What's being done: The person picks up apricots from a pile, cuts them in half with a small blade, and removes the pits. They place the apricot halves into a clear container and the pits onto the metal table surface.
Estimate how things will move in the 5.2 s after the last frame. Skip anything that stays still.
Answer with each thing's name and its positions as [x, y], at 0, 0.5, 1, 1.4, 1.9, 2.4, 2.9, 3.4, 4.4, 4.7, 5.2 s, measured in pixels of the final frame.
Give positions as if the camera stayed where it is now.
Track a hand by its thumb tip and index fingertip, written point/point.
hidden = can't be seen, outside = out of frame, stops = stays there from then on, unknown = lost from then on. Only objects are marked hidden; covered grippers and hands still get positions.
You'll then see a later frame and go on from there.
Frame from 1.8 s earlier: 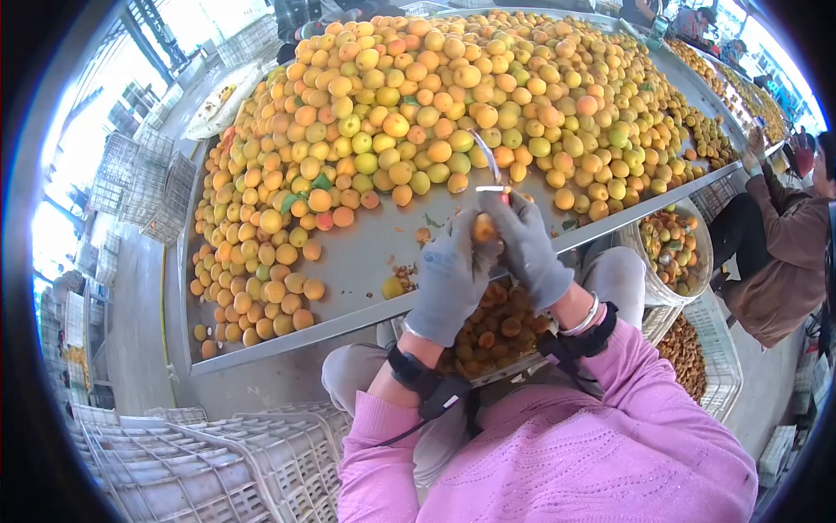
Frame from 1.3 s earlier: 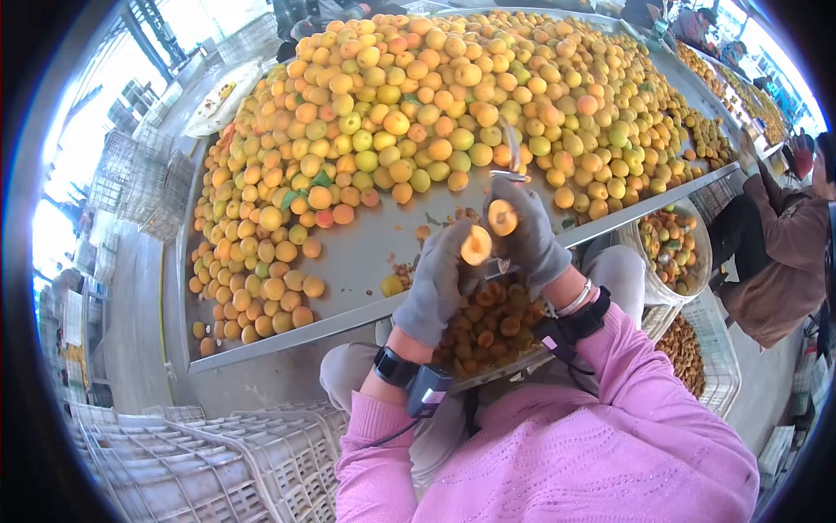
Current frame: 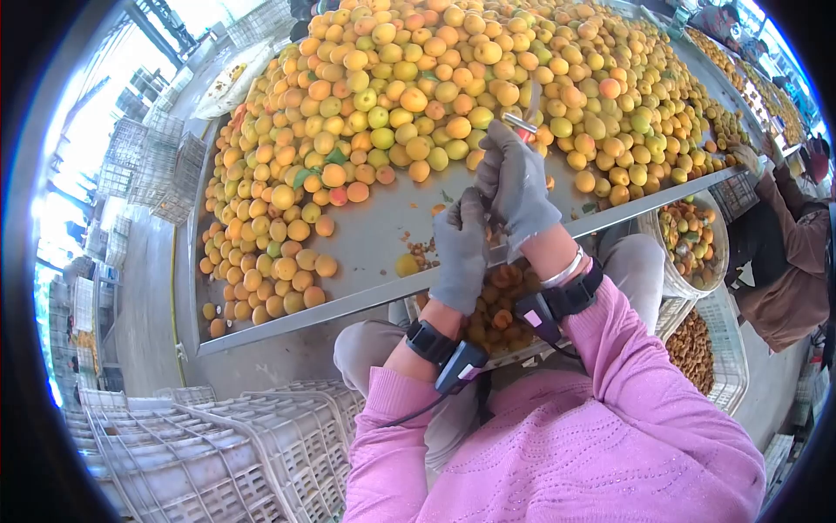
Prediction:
small curved knife with red handle: [525, 122] [560, 123] [503, 125] [421, 133] [427, 167] [425, 185] [455, 204] [447, 214] [476, 220] [491, 235] [504, 237]
orange apricot: [484, 231] [455, 211] [457, 221] hidden hidden hidden hidden hidden hidden hidden hidden
yellow-orange apricot: hidden hidden hidden hidden [402, 193] [409, 199] [424, 204] [419, 202] [442, 195] [456, 218] [462, 213]
left hand: [472, 191]/[485, 203] [458, 191]/[464, 190] [453, 190]/[459, 190] [466, 202]/[478, 208] [374, 179]/[405, 179] [385, 180]/[412, 183] [393, 190]/[422, 191] [387, 193]/[426, 190] [440, 203]/[453, 179] [455, 218]/[461, 197] [450, 202]/[465, 186]
right hand: [491, 125]/[485, 142] [537, 125]/[535, 143] [490, 143]/[495, 150] [414, 158]/[427, 144] [422, 185]/[430, 185] [419, 198]/[428, 200] [459, 209]/[473, 202] [449, 233]/[453, 216] [471, 232]/[467, 229] [483, 249]/[484, 251] [494, 252]/[490, 258]

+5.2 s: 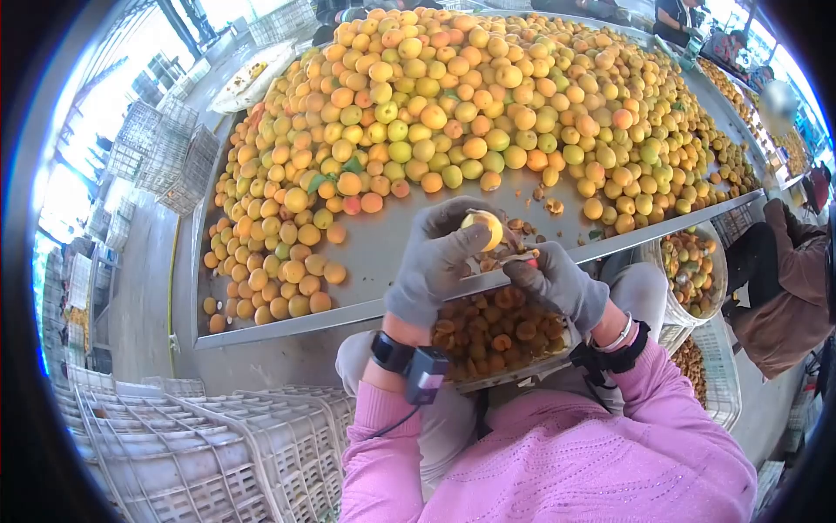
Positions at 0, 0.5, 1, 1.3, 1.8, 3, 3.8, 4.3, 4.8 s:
small curved knife with red handle: [517, 258] [532, 252] [546, 198] [530, 183] [500, 210] [554, 140] [548, 144] [552, 180] [541, 198]
yellow-orange apricot: [482, 231] [500, 225] [494, 233] [514, 227] [490, 241] [494, 248] [472, 233] [466, 257] hidden
left hand: [473, 220]/[486, 206] [487, 223]/[505, 208] [508, 234]/[500, 222] [522, 234]/[508, 211] [482, 222]/[500, 220] [486, 222]/[497, 219] [460, 202]/[477, 218] [479, 228]/[479, 223] [423, 270]/[404, 266]
right hand: [508, 272]/[502, 277] [522, 267]/[510, 280] [529, 218]/[514, 231] [522, 190]/[511, 204] [495, 205]/[509, 214] [520, 144]/[510, 169] [522, 144]/[521, 166] [531, 185]/[528, 206] [522, 205]/[521, 225]

